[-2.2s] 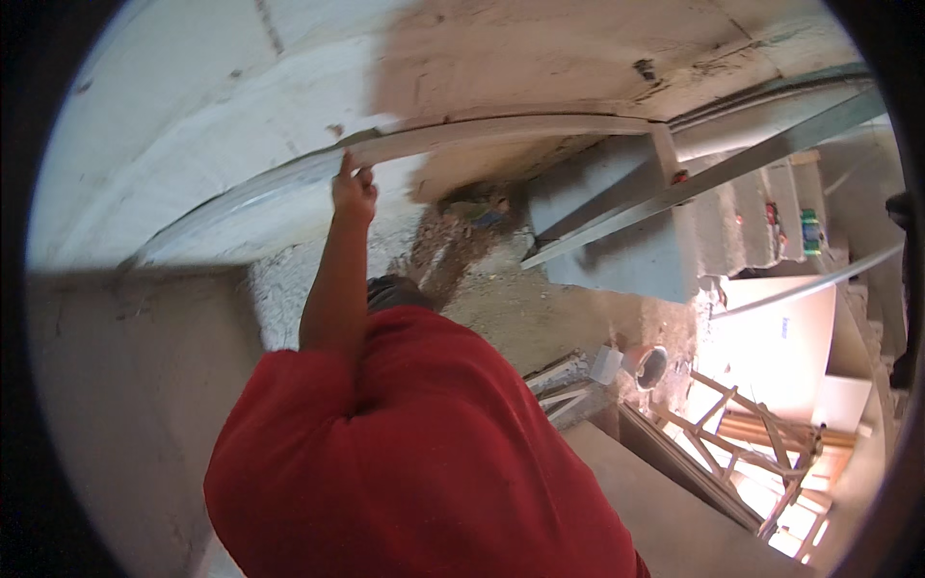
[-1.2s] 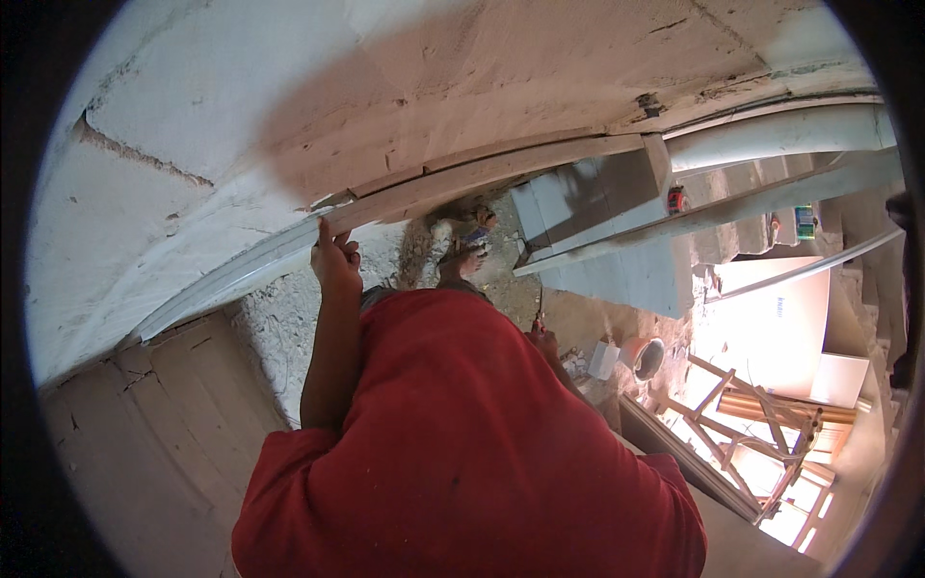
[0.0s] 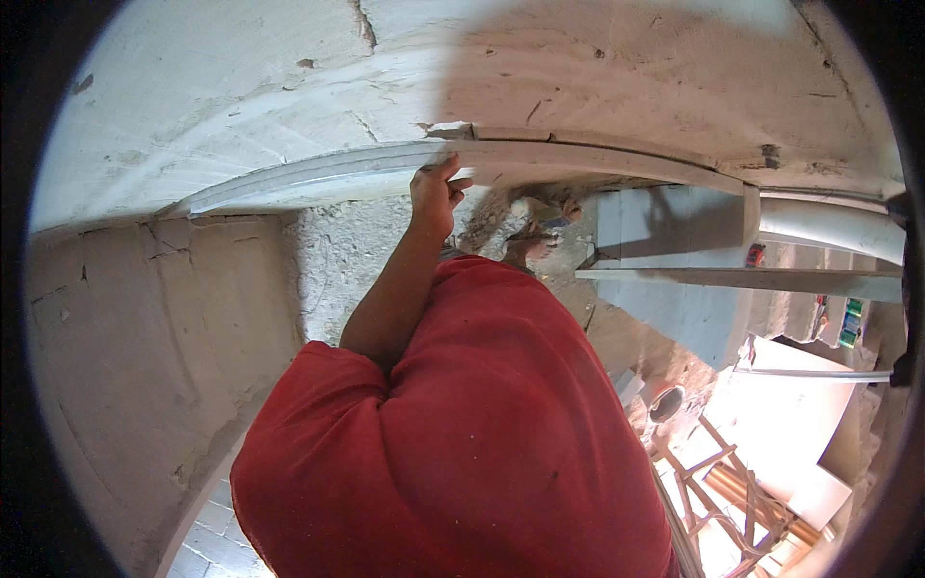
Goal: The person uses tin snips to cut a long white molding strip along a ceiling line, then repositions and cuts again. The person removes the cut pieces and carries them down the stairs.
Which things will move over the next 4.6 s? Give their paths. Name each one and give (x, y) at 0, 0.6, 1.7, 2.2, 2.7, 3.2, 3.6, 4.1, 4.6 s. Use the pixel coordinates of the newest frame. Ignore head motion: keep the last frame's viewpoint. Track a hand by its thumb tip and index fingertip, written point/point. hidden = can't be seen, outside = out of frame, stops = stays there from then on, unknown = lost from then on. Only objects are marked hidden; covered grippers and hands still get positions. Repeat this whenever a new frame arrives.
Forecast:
long white metal molding strip: (460, 153) (465, 154) (462, 157) (457, 150) (463, 152) (461, 151) (471, 154) (604, 156) (653, 167)
red-handled tin snips: hidden (579, 253) (491, 238) (484, 211) (483, 208) (482, 204) hidden hidden hidden
left hand: (454, 155)/(450, 157) (457, 154)/(455, 155) (452, 153)/(450, 160) (456, 146)/(452, 153) (458, 144)/(457, 148) (446, 153)/(450, 156) (433, 171)/(429, 175) (443, 166)/(429, 142) (453, 150)/(437, 125)
right hand: (565, 337)/(577, 342) (555, 273)/(579, 247) (467, 247)/(483, 255) (462, 219)/(479, 230) (465, 216)/(478, 235) (459, 216)/(477, 235) (445, 208)/(450, 197) (449, 197)/(441, 189) (486, 191)/(480, 183)

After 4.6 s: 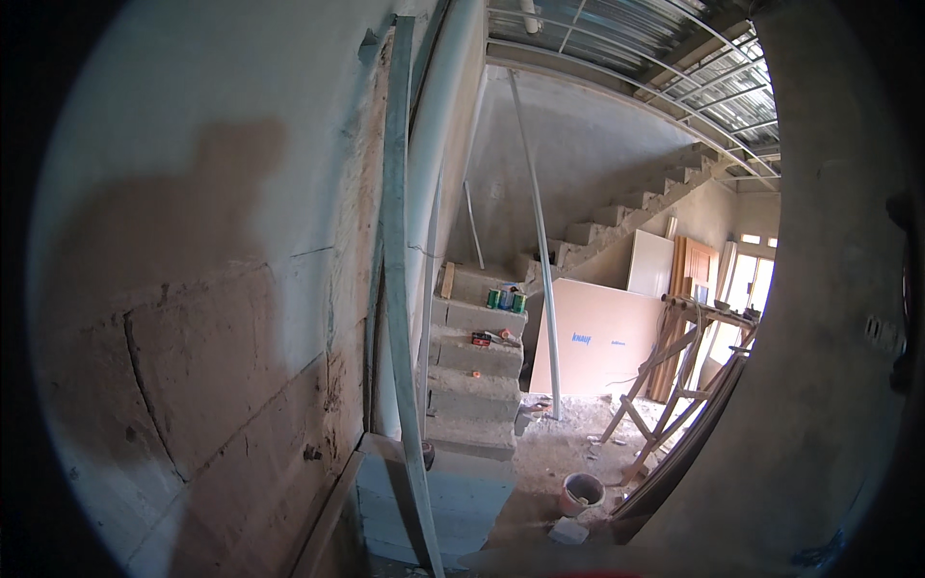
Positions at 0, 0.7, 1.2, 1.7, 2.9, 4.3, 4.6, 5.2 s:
long white metal molding strip: (321, 532) (320, 539) (310, 555) outside outside stops

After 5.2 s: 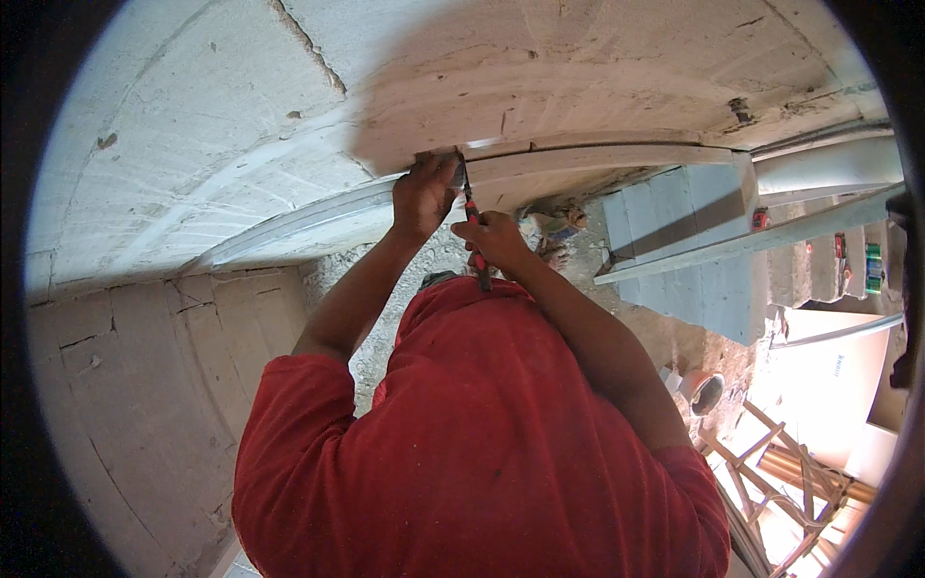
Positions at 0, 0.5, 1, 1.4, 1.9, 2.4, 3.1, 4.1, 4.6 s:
long white metal molding strip: (457, 172) (458, 171) (456, 174) (455, 174) (457, 174) (456, 174) (457, 197) (446, 235) (427, 279)
left hand: (458, 189)/(455, 158) (454, 186)/(453, 150) (455, 184)/(452, 153) (463, 187)/(454, 156) (464, 187)/(454, 154) (465, 184)/(444, 148) (469, 208)/(448, 185) (434, 254)/(429, 222) (401, 306)/(395, 290)

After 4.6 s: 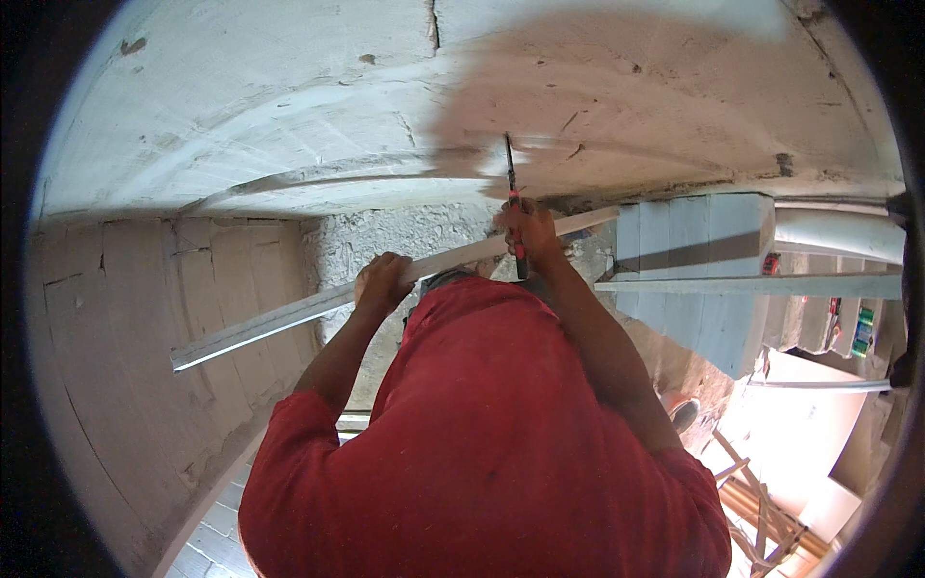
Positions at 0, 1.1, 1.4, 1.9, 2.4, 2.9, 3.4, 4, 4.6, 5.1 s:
long white metal molding strip: (445, 260) (427, 277) (421, 277) (395, 309) (389, 310) (394, 310) (396, 296) (411, 300) (431, 257) (455, 196)
red-handled tin snips: (515, 204) (524, 205) (523, 205) (512, 244) (515, 235) (517, 238) (528, 267) (576, 350) hidden hidden
left hand: (411, 282)/(408, 265) (400, 310)/(394, 290) (400, 302)/(394, 286) (368, 350)/(358, 328) (366, 356)/(354, 337) (369, 354)/(358, 334) (364, 341)/(354, 320) (367, 338)/(357, 317) (392, 283)/(388, 258) (411, 216)/(411, 187)
right hand: (498, 215)/(505, 218) (510, 221)/(510, 226) (509, 222)/(513, 220) (497, 249)/(498, 245) (503, 250)/(510, 238) (505, 253)/(509, 237) (518, 276)/(511, 281) (566, 352)/(566, 350) (540, 410)/(533, 419) (542, 378)/(539, 384)

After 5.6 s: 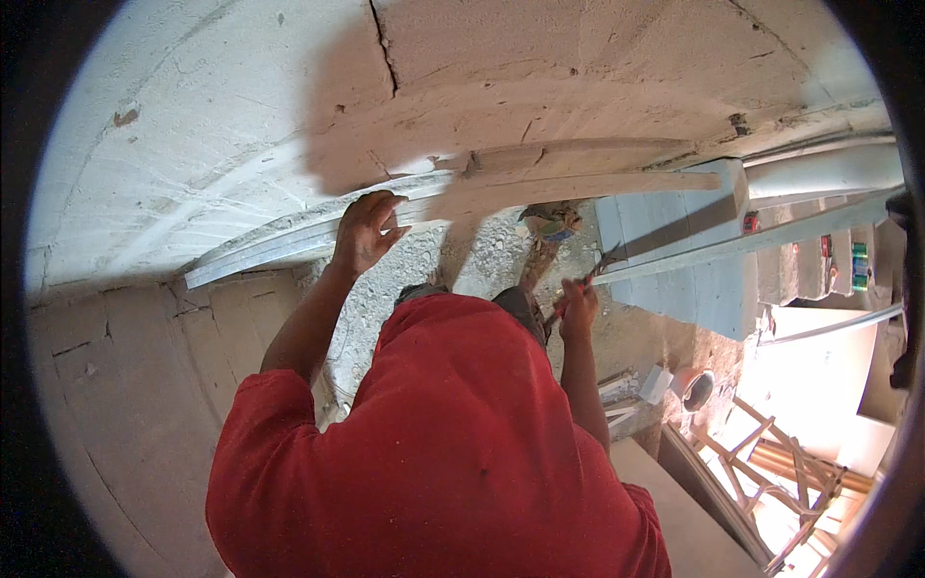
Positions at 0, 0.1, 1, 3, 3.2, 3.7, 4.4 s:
long white metal molding strip: (434, 207) (434, 209) (442, 189) (461, 202) (455, 186) (456, 180) (486, 176)
red-handled tin snips: (581, 288) (582, 256) (569, 197) (578, 206) (575, 193) (583, 185) (582, 189)
left hand: (403, 229)/(400, 199) (405, 231)/(399, 202) (419, 212)/(412, 181) (405, 201)/(403, 204) (410, 190)/(410, 190) (424, 184)/(422, 183) (423, 187)/(423, 184)
right hand: (566, 282)/(573, 288) (570, 248)/(574, 254) (578, 171)/(573, 171) (589, 181)/(583, 179) (592, 168)/(586, 168) (601, 162)/(591, 160) (610, 169)/(598, 167)

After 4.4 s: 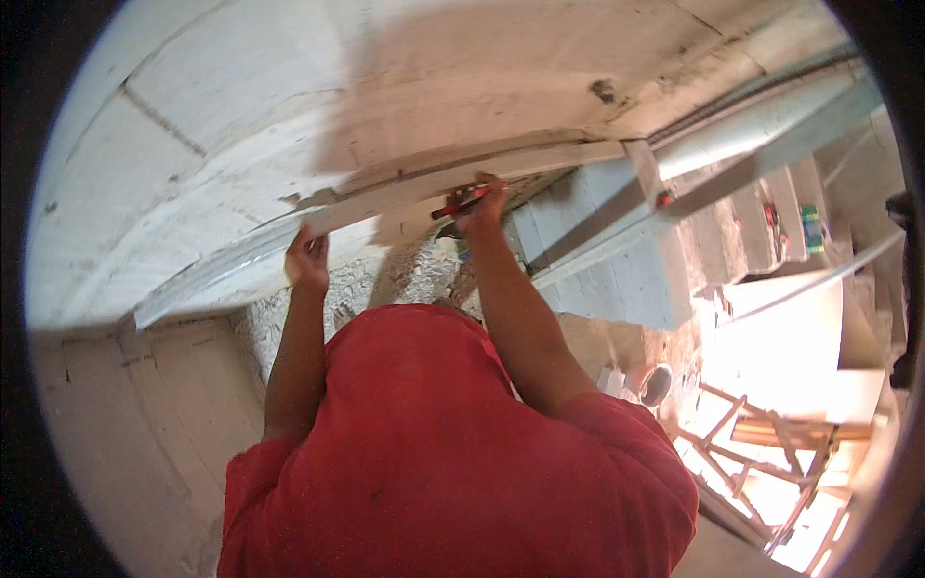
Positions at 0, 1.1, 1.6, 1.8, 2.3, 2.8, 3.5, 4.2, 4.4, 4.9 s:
long white metal molding strip: (361, 205) (350, 206) (356, 205) (356, 206) (356, 205) (359, 205) (350, 212) (351, 209) (349, 209) (342, 208)
red-handled tin snips: (462, 202) (487, 191) (487, 190) (487, 190) (489, 190) (478, 197) (496, 266) (386, 266) stops
left hand: (304, 225)/(309, 222) (338, 213)/(335, 211) (353, 204)/(345, 203) (350, 202)/(343, 204) (349, 202)/(345, 202) (345, 202)/(344, 203) (337, 206)/(346, 205) (344, 207)/(349, 206) (334, 206)/(345, 209) (325, 208)/(339, 213)
right hand: (488, 176)/(478, 176) (503, 167)/(497, 170) (503, 168)/(499, 170) (504, 166)/(499, 169) (503, 166)/(499, 168) (490, 170)/(485, 173) (486, 263)/(485, 260) (367, 280)/(378, 275) (373, 276)/(386, 281) (369, 278)/(386, 285)

